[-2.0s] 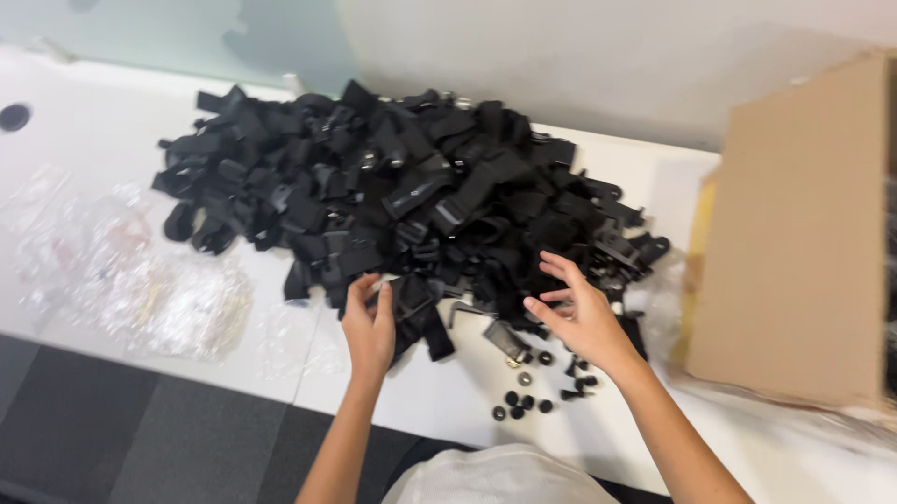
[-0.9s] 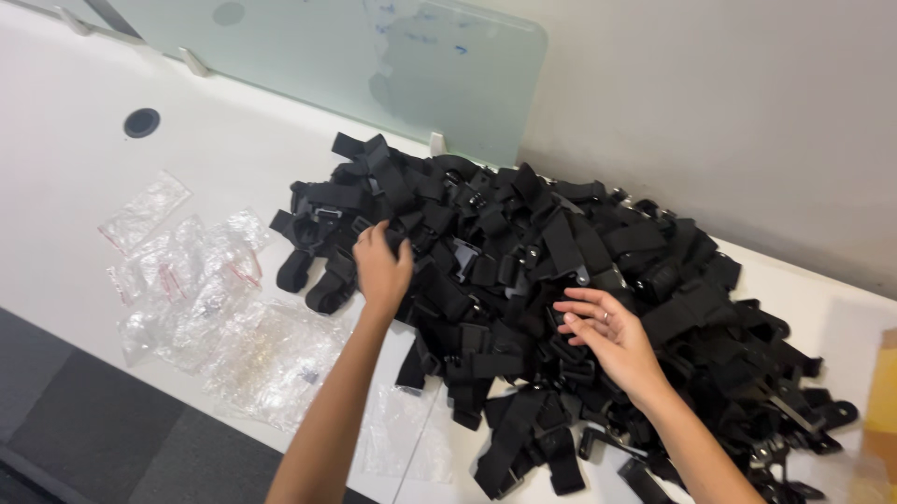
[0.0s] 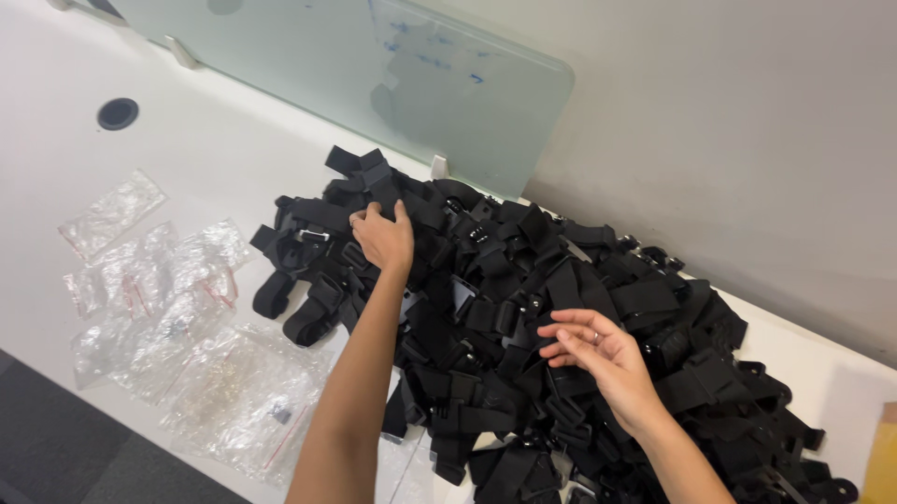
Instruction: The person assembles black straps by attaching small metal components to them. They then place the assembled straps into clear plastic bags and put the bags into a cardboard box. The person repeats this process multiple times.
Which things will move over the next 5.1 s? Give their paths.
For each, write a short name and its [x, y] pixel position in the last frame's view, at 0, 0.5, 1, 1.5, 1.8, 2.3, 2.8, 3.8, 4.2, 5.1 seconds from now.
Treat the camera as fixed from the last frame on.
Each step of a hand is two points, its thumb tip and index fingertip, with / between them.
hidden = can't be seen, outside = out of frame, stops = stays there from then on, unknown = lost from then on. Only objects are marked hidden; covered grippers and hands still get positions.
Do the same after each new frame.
black head strap with mount: [388, 213] [497, 363] [573, 480] outside outside outside outside outside outside outside
left hand: [401, 203]/[379, 207] [472, 386]/[479, 378] [551, 502]/[545, 476] outside outside outside outside outside outside outside
right hand: [565, 333]/[551, 317] [557, 354]/[511, 369] [609, 485]/[605, 432] outside outside outside outside outside outside outside

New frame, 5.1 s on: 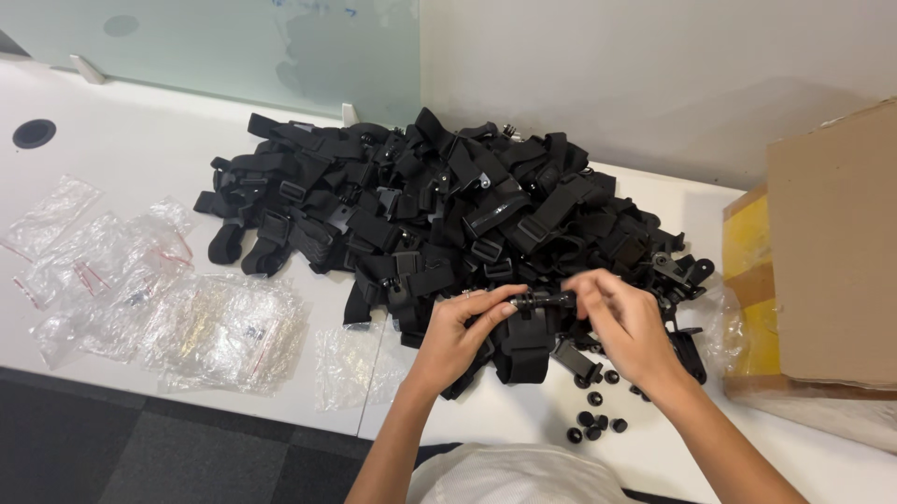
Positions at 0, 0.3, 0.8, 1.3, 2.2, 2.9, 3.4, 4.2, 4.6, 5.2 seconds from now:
black head strap with mount: [523, 333] [531, 338] [522, 321] [521, 311] [531, 316] [533, 320] [528, 323] [523, 321] [514, 296] [524, 307]
black thumb screw: [549, 300] [561, 311] [553, 290] [552, 280] [564, 288] [560, 289] [553, 293] [542, 291] [530, 256] hidden
left hand: [512, 308]/[523, 285] [520, 310]/[531, 290] [516, 292]/[523, 276] [515, 282]/[523, 266] [526, 284]/[536, 271] [523, 289]/[531, 276] [526, 297]/[529, 280] [513, 295]/[518, 273] [511, 272]/[502, 255] [463, 256]/[462, 245]
right hand: [587, 283]/[572, 296] [598, 276]/[577, 311] [573, 296]/[565, 284] [560, 293]/[559, 273] [584, 293]/[573, 304] [571, 288]/[570, 280] [572, 271]/[568, 310] [569, 272]/[586, 319] [513, 340]/[561, 268] [580, 295]/[543, 278]

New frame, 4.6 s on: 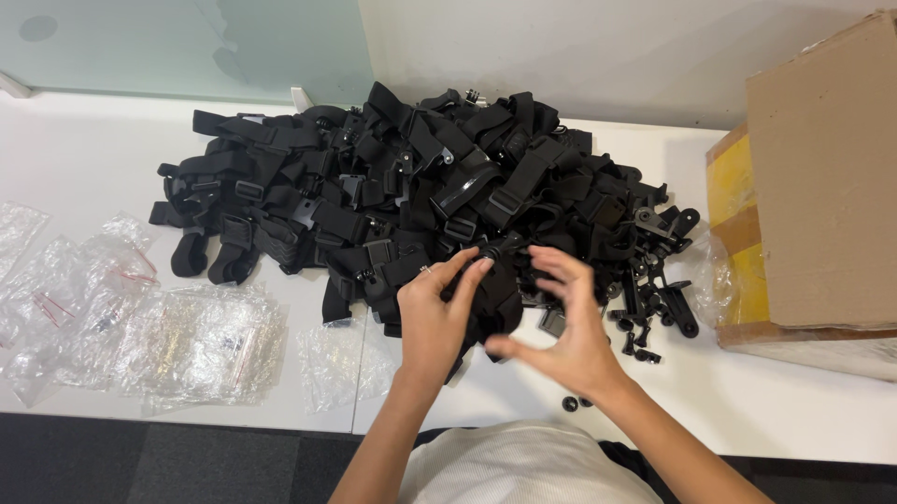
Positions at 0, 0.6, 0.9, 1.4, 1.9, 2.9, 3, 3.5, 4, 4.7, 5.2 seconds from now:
black head strap with mount: [493, 294] [507, 302] [512, 306] [522, 302] [504, 318] [534, 347] [531, 346] [539, 341] stops
small clear zip bag: [343, 367] [343, 367] [343, 367] [343, 367] [343, 367] [343, 367] [343, 367] [391, 298] [489, 292] [528, 281] [512, 313]
left hand: [489, 267]/[478, 249] [435, 256]/[436, 241] [484, 286]/[492, 296] [448, 288]/[503, 288] [515, 304]/[497, 291] [368, 344]/[333, 330] [337, 354]/[294, 350] [364, 330]/[365, 328] [479, 299]/[474, 295] [477, 292]/[474, 283] [472, 313]/[480, 281]
right hand: [497, 340]/[541, 258] [564, 283]/[526, 266] [591, 273]/[514, 271] [547, 270]/[528, 272] [539, 286]/[513, 275] [522, 348]/[541, 333] [521, 351]/[542, 329] [528, 353]/[546, 307] [499, 329]/[507, 309] [563, 267]/[574, 267] [535, 335]/[540, 307]

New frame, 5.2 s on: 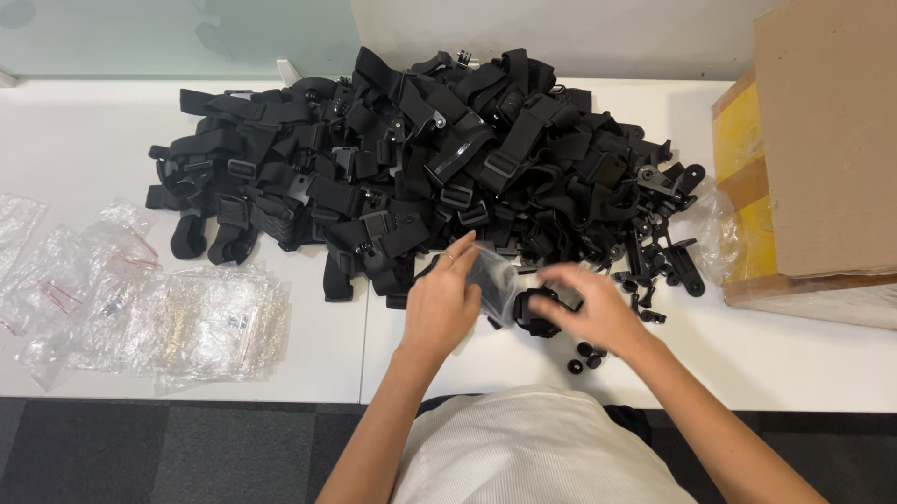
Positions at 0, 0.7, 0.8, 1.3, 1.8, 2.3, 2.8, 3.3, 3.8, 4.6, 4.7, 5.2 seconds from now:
black head strap with mount: [537, 311] [553, 303] [568, 281] [515, 295] [519, 313] [511, 304] [523, 307] [503, 338] [510, 338] [505, 340] stops
small clear zip bag: [492, 283] [488, 297] [491, 300] [484, 302] [499, 303] [516, 307] [524, 313] [508, 340] [513, 339] [508, 341] stops
left hand: [466, 288]/[473, 255] [465, 301]/[469, 261] [465, 305]/[472, 264] [491, 324]/[496, 270] [492, 332]/[510, 290] [509, 327]/[512, 272] [502, 328]/[491, 303] [489, 326]/[489, 319] [478, 316]/[480, 302] [479, 320]/[477, 315] [478, 318]/[476, 314] [486, 320]/[484, 316]
right hand: [532, 307]/[537, 280] [551, 323]/[555, 286] [572, 297]/[578, 270] [535, 298]/[531, 279] [515, 323]/[520, 296] [524, 308]/[526, 292] [562, 327]/[565, 318] [560, 343]/[562, 320] [567, 323]/[567, 313] [547, 320]/[550, 317] [545, 324]/[546, 321] [537, 328]/[540, 326]

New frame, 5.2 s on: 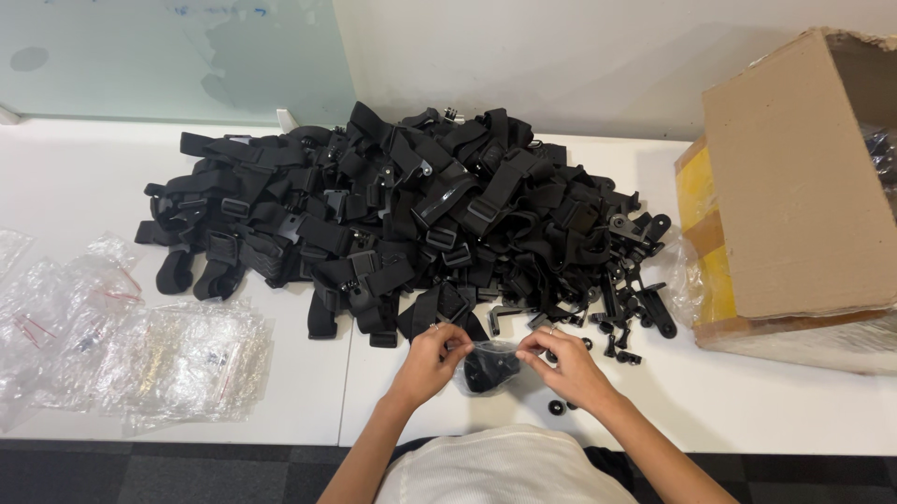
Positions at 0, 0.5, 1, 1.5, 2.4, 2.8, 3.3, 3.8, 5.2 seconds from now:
black head strap with mount: [489, 370] [491, 369] [494, 367] [494, 367] [492, 372] [497, 367] [542, 340] [647, 301] outside
small clear zip bag: [491, 367] [491, 367] [495, 365] [495, 364] [494, 369] [500, 364] [544, 337] [650, 297] outside
left hand: [471, 347]/[468, 343] [474, 352]/[470, 347] [480, 350]/[472, 346] [483, 348]/[480, 344] [492, 356]/[486, 353] [497, 353]/[496, 349] [540, 325]/[538, 323] [673, 270]/[640, 269] [579, 265]/[560, 270]
right hand: [520, 355]/[522, 353] [513, 354]/[517, 350] [521, 350]/[527, 350] [516, 352]/[521, 351] [508, 355]/[511, 351] [506, 356]/[509, 350] [569, 330]/[563, 322] [702, 274]/[723, 266] [820, 189]/[805, 195]

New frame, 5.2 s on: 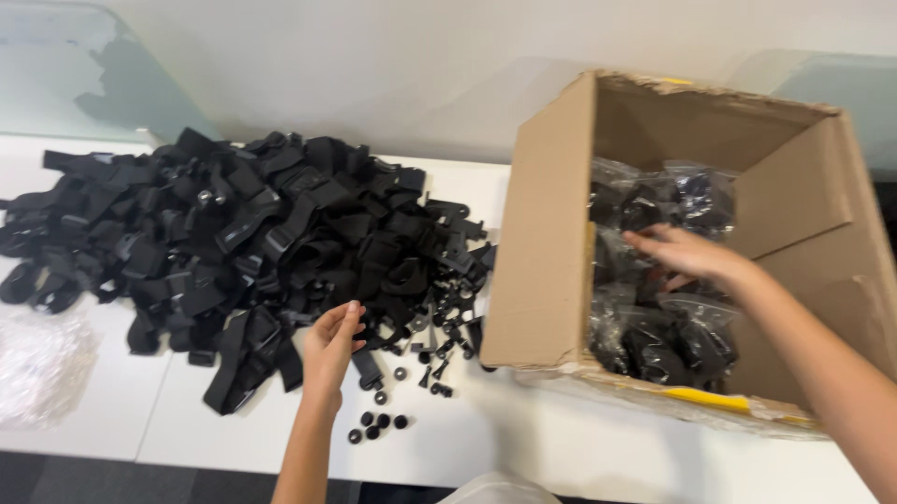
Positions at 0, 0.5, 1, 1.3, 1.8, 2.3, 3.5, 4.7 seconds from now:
black head strap with mount: hidden hidden hidden hidden [165, 264] [181, 261] [37, 212] [254, 348]
left hand: [355, 306]/[358, 307] [304, 327]/[265, 315] [193, 363]/[142, 356] [168, 327]/[135, 317] [174, 261]/[161, 252] [178, 259]/[179, 257] [18, 216]/outside [231, 339]/[243, 328]
right hand: [627, 233]/[638, 235] [471, 276]/[480, 234] [260, 335]/[279, 301] [228, 333]/[246, 304] [257, 330]/[275, 309] [248, 326]/[266, 310] [180, 273]/[204, 257] [272, 326]/[283, 311]

